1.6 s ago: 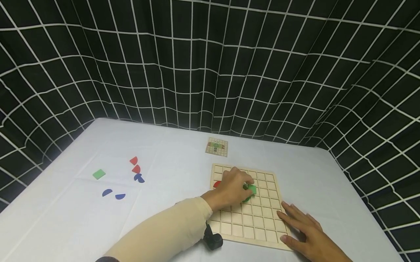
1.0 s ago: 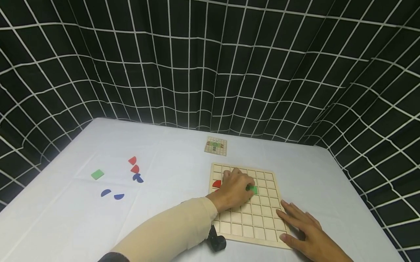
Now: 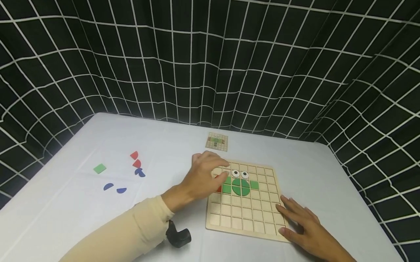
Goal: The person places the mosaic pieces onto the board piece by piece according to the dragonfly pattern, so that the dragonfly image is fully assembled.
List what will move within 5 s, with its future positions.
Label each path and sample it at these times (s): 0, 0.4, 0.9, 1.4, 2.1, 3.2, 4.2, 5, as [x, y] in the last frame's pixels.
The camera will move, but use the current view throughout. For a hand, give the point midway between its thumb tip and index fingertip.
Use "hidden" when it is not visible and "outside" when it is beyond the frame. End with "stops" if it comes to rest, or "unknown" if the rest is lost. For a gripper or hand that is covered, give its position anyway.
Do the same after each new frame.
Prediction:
green square tile: [100, 169] [100, 169] [100, 169] [100, 169] [100, 167] [171, 159] [231, 176] [251, 188]
left hand: [233, 169] [169, 151] [89, 152] [96, 162] [98, 166] [171, 159] [233, 175] [255, 187]

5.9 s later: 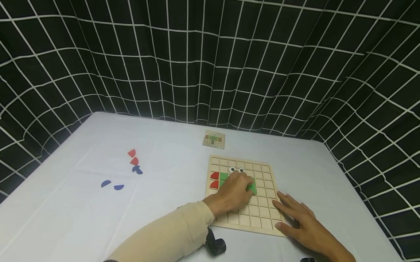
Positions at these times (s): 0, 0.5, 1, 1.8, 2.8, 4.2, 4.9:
red quarter-circle tile: [135, 162] [135, 162] [135, 162] [135, 162] [135, 162] [136, 161] [149, 152]
left hand: [257, 191] [256, 193] [257, 193] [244, 187] [159, 154] [137, 159] [149, 151]

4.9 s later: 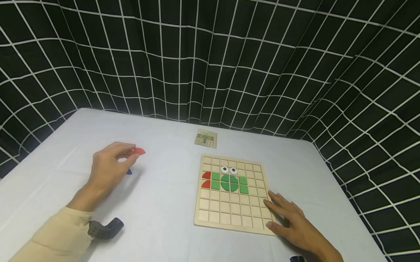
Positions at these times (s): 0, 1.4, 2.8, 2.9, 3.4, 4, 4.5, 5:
red quarter-circle tile: [138, 151] [227, 167] [252, 182] stops
left hand: [139, 150] [230, 166] [257, 179] [257, 180] [259, 181] [249, 169] [218, 161] [184, 153]

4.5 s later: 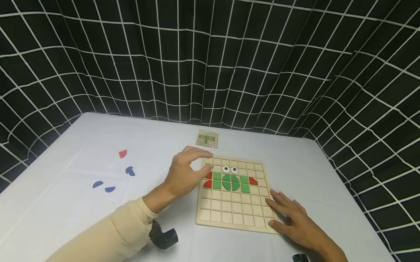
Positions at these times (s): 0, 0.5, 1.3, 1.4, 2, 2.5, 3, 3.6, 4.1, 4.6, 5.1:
red quarter-circle tile: [123, 154] [123, 154] [123, 154] [123, 154] [123, 153] [127, 155] [131, 164] [132, 164] [133, 163] [143, 157] [167, 160]
left hand: [217, 161] [184, 153] [126, 140] [121, 142] [120, 152] [121, 153] [127, 155] [134, 162] [134, 162] [145, 158] [170, 161]

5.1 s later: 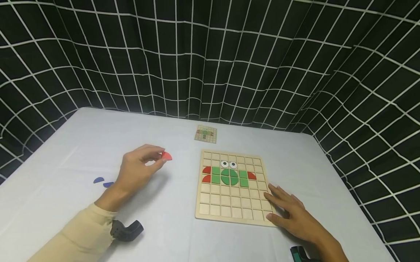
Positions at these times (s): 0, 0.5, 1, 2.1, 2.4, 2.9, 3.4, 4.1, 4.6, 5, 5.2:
red quarter-circle tile: [166, 156] [202, 162] [230, 170] [251, 184] stops
left hand: [169, 156] [205, 163] [234, 171] [257, 182] [258, 183] [258, 182] [239, 172] [181, 157] [139, 152] [132, 161] [132, 164]

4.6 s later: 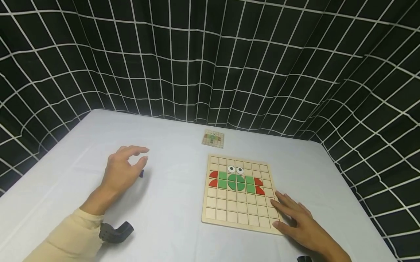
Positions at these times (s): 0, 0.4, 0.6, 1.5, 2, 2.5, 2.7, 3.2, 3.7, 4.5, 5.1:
blue half-circle tile: hidden hidden hidden [139, 170] [157, 167] [192, 177] [200, 178] [225, 185] [233, 192] stops
left hand: [150, 154] [142, 162] [142, 165] [145, 169] [165, 168] [201, 178] [209, 180] [234, 186] [243, 193] [242, 191] [246, 194]

